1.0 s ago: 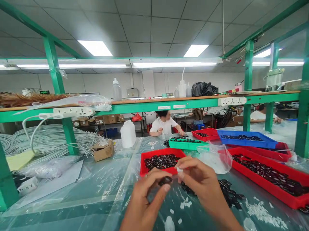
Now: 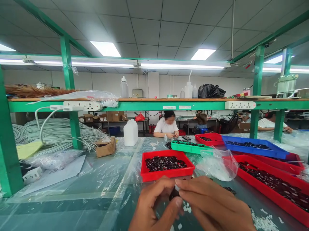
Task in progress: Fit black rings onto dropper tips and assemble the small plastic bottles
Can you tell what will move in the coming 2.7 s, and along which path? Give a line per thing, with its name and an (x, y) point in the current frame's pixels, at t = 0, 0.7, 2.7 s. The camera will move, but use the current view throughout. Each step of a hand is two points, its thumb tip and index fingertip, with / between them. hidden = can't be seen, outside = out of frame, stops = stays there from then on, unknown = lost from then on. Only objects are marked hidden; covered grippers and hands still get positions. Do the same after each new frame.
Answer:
black oval plastic piece: (174, 193) (174, 201) hidden
small white plastic tip: (177, 188) (179, 198) hidden
left hand: (180, 196)/(185, 195) (183, 205)/(186, 213) unknown

